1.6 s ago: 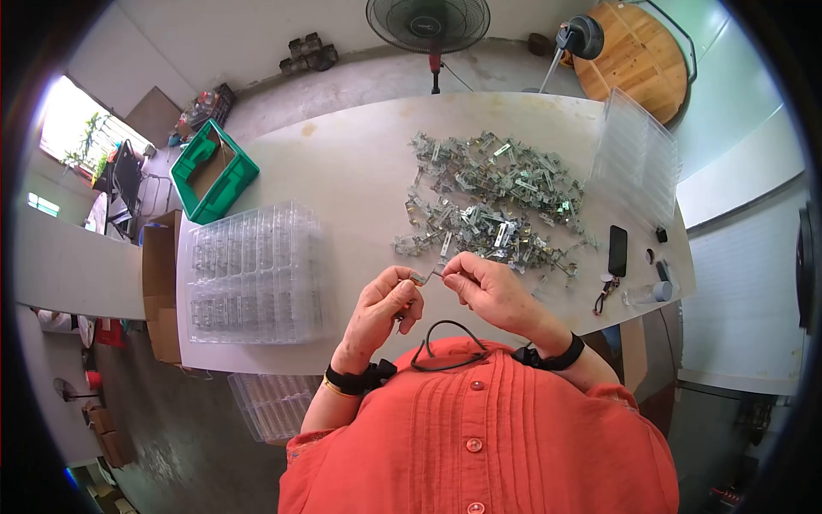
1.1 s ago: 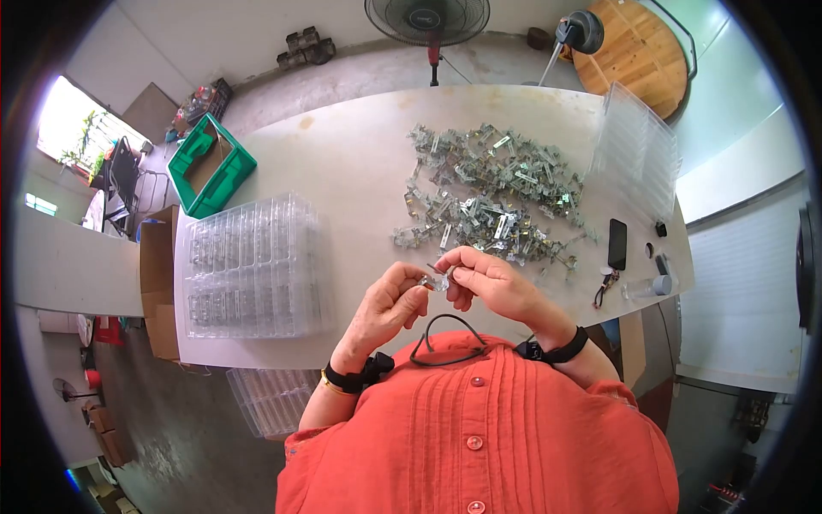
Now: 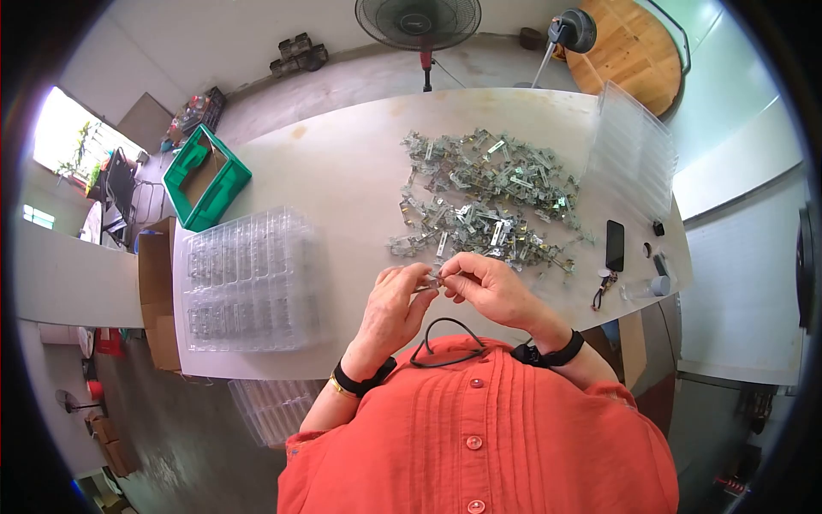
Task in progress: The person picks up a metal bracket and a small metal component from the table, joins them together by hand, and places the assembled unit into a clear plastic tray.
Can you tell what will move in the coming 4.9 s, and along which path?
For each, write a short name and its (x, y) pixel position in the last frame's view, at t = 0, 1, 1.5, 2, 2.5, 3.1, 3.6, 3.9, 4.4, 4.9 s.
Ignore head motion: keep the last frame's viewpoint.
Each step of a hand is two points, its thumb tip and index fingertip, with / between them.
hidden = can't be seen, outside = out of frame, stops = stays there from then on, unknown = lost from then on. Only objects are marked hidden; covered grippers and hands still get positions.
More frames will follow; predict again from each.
metal hinge bracket: (426, 284) (399, 287) (405, 293) (407, 295) (410, 294) (405, 277) (385, 290) (389, 292) (414, 283) (435, 295)
small metal pin: (439, 276) (415, 297) (429, 268) (426, 274) (417, 279) (432, 257) (408, 260) (412, 265) (423, 271) (426, 278)
left hand: (432, 294)/(428, 271) (385, 259)/(396, 250) (400, 270)/(415, 268) (410, 277)/(421, 275) (421, 287)/(422, 275) (405, 278)/(412, 268) (376, 266)/(392, 263) (383, 270)/(398, 266) (415, 286)/(413, 259) (434, 305)/(420, 249)
right hand: (447, 281)/(444, 283) (424, 307)/(424, 302) (436, 274)/(438, 270) (434, 279)/(436, 271) (431, 285)/(431, 278) (434, 257)/(434, 255) (427, 267)/(422, 265) (427, 272)/(428, 267) (439, 269)/(430, 264) (436, 283)/(433, 283)

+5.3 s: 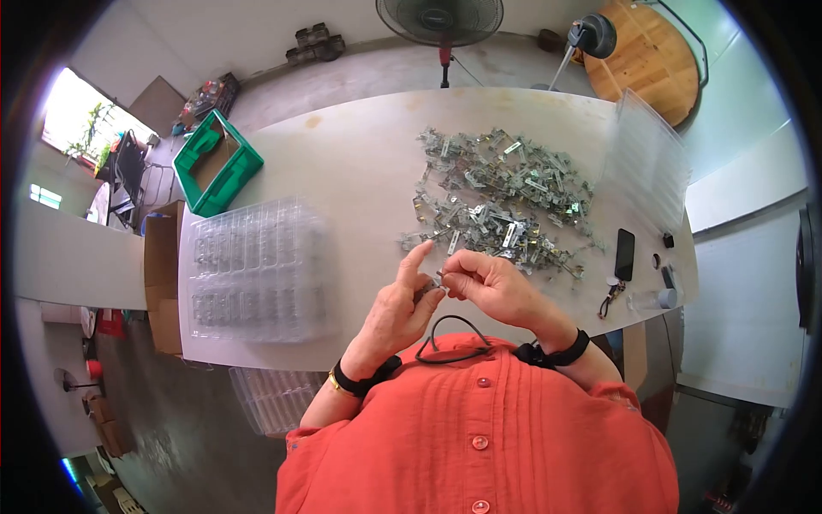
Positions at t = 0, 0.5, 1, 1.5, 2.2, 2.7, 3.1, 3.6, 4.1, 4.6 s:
metal hinge bracket: (435, 285) (435, 272) (443, 253) (416, 275) (408, 270) (407, 260) (420, 261) (428, 240) (418, 233) (382, 235)
small metal pin: (439, 272) (466, 245) (470, 235) hidden hidden hidden hidden (445, 233) (446, 220) (443, 244)
left hand: (440, 292)/(426, 242) (396, 258)/(410, 252) (403, 261)/(421, 269) (393, 259)/(411, 248) (388, 256)/(400, 241) (383, 249)/(397, 237) (409, 243)/(419, 235) (423, 223)/(433, 223) (416, 215)/(425, 217) (374, 217)/(385, 216)
right hand: (448, 278)/(447, 280) (474, 247)/(471, 250) (479, 244)/(479, 243) (451, 310)/(448, 304) (435, 309)/(432, 304) (436, 301)/(432, 293) (443, 275)/(441, 269) (451, 235)/(450, 233) (453, 222)/(450, 219) (453, 247)/(448, 243)

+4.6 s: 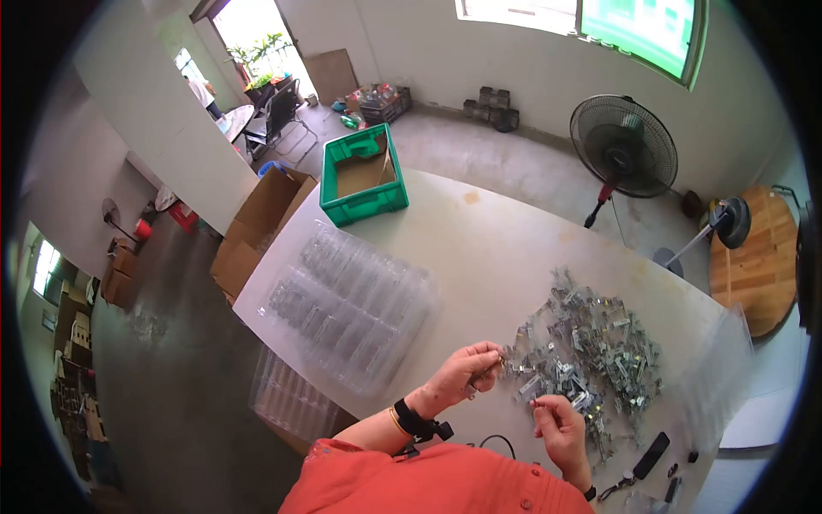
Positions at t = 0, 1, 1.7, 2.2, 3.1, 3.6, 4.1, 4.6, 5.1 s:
metal hinge bracket: (491, 369) (501, 415) (525, 421) (511, 423) (487, 417) (503, 411) (499, 428) (490, 429) (500, 437)
small metal pin: (532, 403) (514, 422) (522, 427) (515, 428) (519, 415) (523, 416) (516, 429) (512, 434) (522, 434)
left hand: (494, 351)/(502, 354) (498, 410)/(508, 406) (509, 422)/(516, 411) (507, 433)/(511, 413) (494, 402)/(500, 396) (501, 410)/(505, 396) (495, 428)/(499, 407) (489, 432)/(490, 409) (502, 442)/(508, 415)
right hand: (538, 411)/(536, 405) (521, 434)/(519, 432) (530, 433)/(534, 418) (521, 430)/(522, 427) (523, 427)/(523, 427) (528, 428)/(528, 427) (521, 436)/(521, 437) (516, 444)/(517, 448) (524, 445)/(519, 443)

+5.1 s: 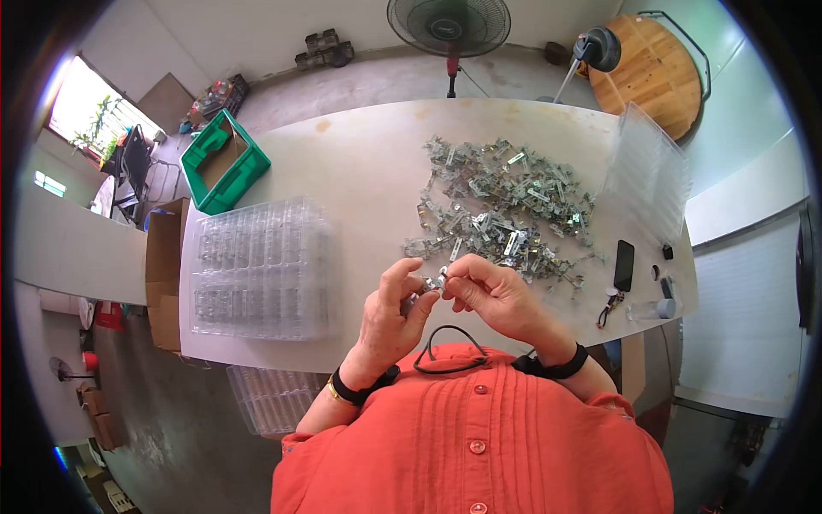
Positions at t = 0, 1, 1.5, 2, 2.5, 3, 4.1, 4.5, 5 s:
metal hinge bracket: (425, 288) (414, 264) (417, 255) (429, 260) (428, 273) (380, 268) (248, 239) (249, 238) hidden
small metal pin: (444, 272) (444, 242) (435, 254) (441, 264) (439, 254) (404, 245) hidden (396, 273) (398, 279)
left hand: (434, 295)/(417, 260) (409, 277)/(402, 263) (408, 273)/(403, 271) (415, 277)/(413, 275) (416, 289)/(413, 284) (370, 286)/(364, 279) (246, 246)/(243, 247) (249, 248)/(245, 249) (389, 287)/(393, 273)
right hand: (454, 281)/(449, 284) (451, 247)/(449, 252) (449, 260)/(451, 262) (451, 271)/(456, 272) (450, 250)/(444, 254) (411, 252)/(408, 253) unknown

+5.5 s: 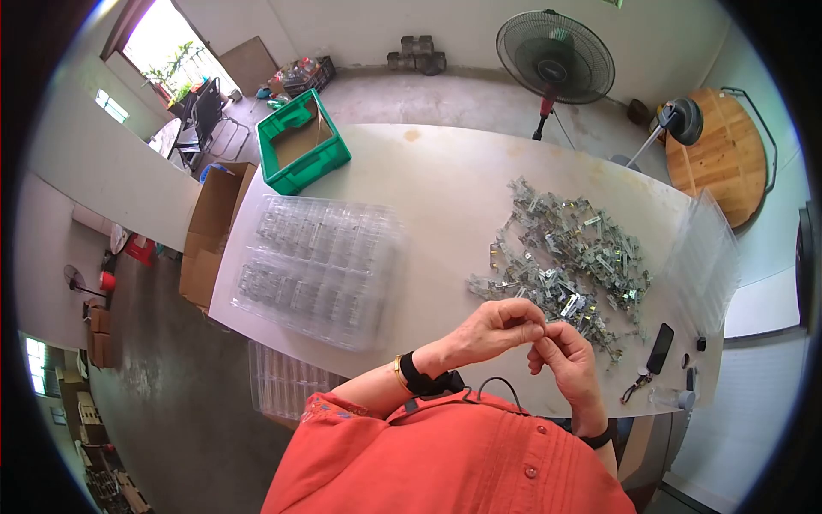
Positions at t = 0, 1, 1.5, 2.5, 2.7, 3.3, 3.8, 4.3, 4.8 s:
red plastic stool: hidden hidden (476, 495) (476, 495) (476, 495) (476, 495) (467, 487) (461, 485) (468, 478)
left hand: (538, 327)/(540, 328) (489, 347)/(474, 341) (485, 366)/(478, 341) (481, 362)/(475, 336) (479, 362)/(473, 337) (486, 366)/(487, 358) (487, 367)/(489, 359) (487, 367)/(490, 359) (486, 368)/(484, 355)
right hand: (542, 338)/(536, 335) (675, 366)/(669, 374) (640, 454)/(633, 459) (527, 493)/(522, 495) (521, 492)/(515, 495) (449, 485)/(455, 482) (427, 493)/(431, 485) (428, 499)/(430, 492) (442, 462)/(437, 462)

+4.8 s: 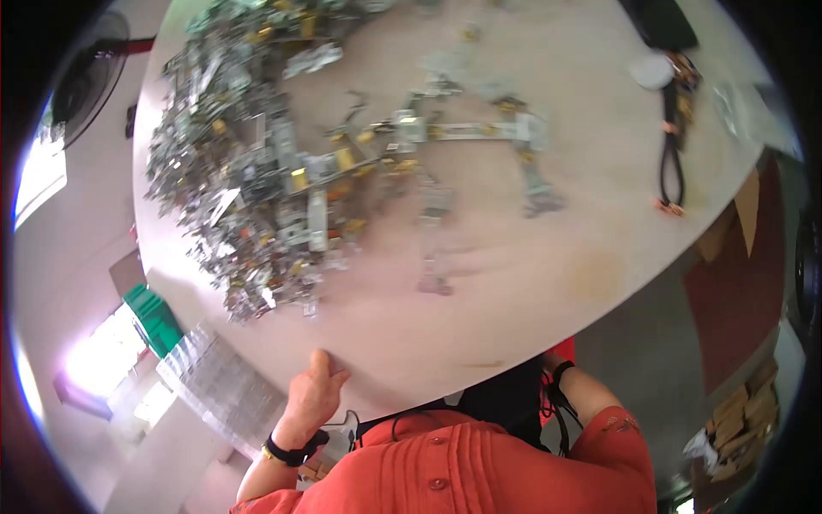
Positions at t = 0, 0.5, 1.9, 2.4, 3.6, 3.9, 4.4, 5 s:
left hand: (343, 374)/(323, 365) (347, 373)/(330, 368) (345, 384)/(333, 373) (346, 373)/(336, 367) (325, 404)/(326, 390) (266, 353)/(283, 348) (249, 345)/(283, 344) (254, 344)/(289, 334)
right hand: (521, 364)/(521, 362) (547, 318)/(545, 309) (605, 313)/(636, 309) (623, 293)/(639, 291) (607, 298)/(631, 287) (548, 352)/(573, 337) (287, 378)/(284, 353) (279, 371)/(281, 365)

